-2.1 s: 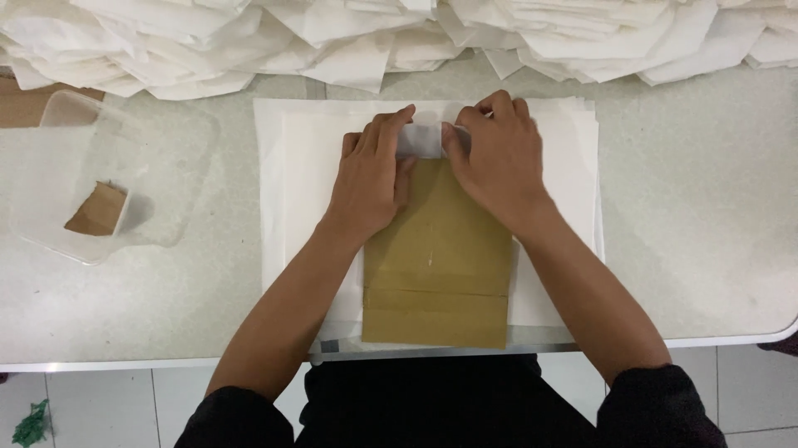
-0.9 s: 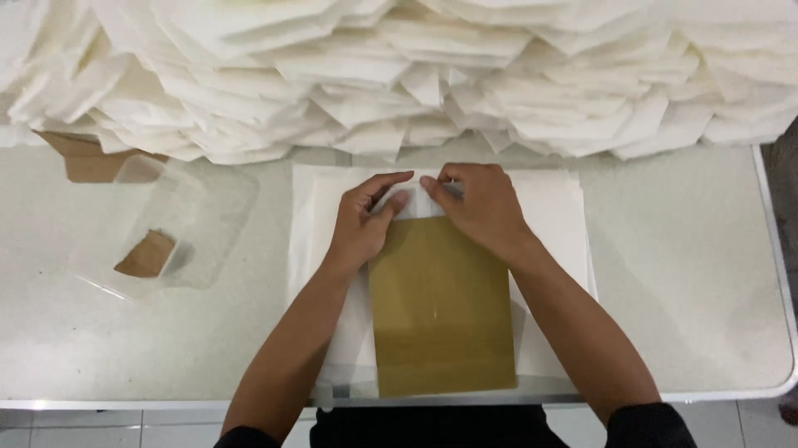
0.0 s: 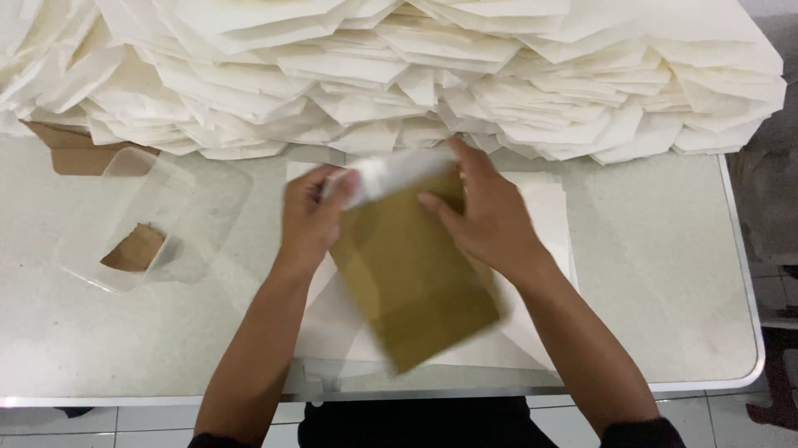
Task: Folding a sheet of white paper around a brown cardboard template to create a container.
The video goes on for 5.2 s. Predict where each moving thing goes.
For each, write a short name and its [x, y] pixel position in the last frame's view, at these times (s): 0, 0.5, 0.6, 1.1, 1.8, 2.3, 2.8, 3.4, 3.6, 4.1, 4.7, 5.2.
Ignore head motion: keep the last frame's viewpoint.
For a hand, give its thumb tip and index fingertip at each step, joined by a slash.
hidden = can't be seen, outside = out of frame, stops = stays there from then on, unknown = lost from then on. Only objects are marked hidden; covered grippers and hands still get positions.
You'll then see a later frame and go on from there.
brown cardboard template: [416, 265] [459, 271] [462, 270] [460, 286] [509, 288] [496, 282] [478, 331] stops
folded white paper sheet: [389, 174] [359, 251] [360, 252] [358, 291] [416, 275] [372, 253] [429, 305] [438, 347] [434, 342] [425, 289] [427, 252] [429, 250]
left hand: [354, 176]/[359, 185] [343, 202]/[356, 214] [344, 209]/[358, 217] [353, 275]/[347, 240] [342, 263]/[340, 241] [328, 241]/[321, 248] [341, 235]/[330, 254] [418, 277]/[419, 281] [417, 253]/[416, 272] [405, 200]/[385, 231] [366, 194]/[356, 232] [364, 197]/[358, 234]
right hand: [420, 191]/[452, 145] [469, 202]/[493, 212] [469, 203]/[498, 213] [476, 201]/[491, 210] [537, 202]/[543, 221] [551, 210]/[549, 220] [570, 202]/[522, 199] [442, 255]/[448, 274] [438, 249]/[445, 274] [436, 198]/[444, 224] [472, 185]/[468, 212] [486, 183]/[478, 212]

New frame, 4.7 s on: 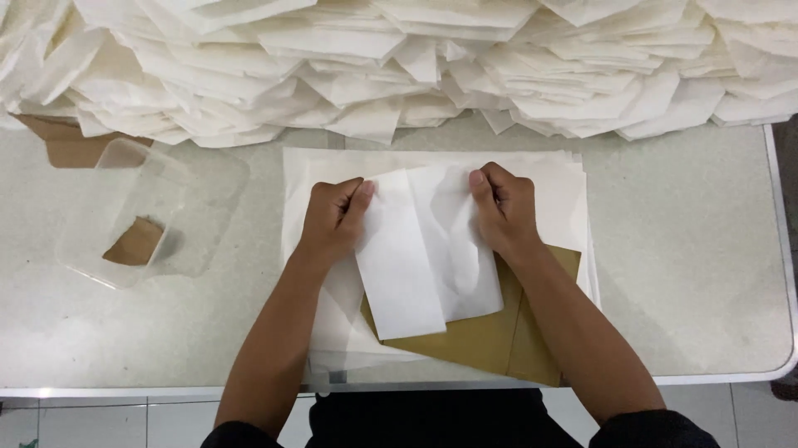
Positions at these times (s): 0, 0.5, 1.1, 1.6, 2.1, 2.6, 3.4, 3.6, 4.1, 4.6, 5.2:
left hand: [365, 184]/[356, 223] [363, 187]/[359, 225] [355, 185]/[350, 222] [374, 197]/[361, 190] [452, 212]/[404, 128] [420, 279]/[419, 229] [455, 330]/[427, 377] [433, 316]/[408, 342] [413, 299]/[386, 338] [399, 311]/[371, 336] outside/[481, 419]
right hand: [479, 170]/[475, 199] [494, 168]/[486, 199] [497, 164]/[490, 198] [443, 220]/[456, 177] [364, 284]/[398, 159] [427, 286]/[416, 197] [416, 342]/[380, 311] [408, 333]/[390, 281] [385, 355]/[383, 306] [396, 362]/[395, 318] [398, 432]/[420, 417]

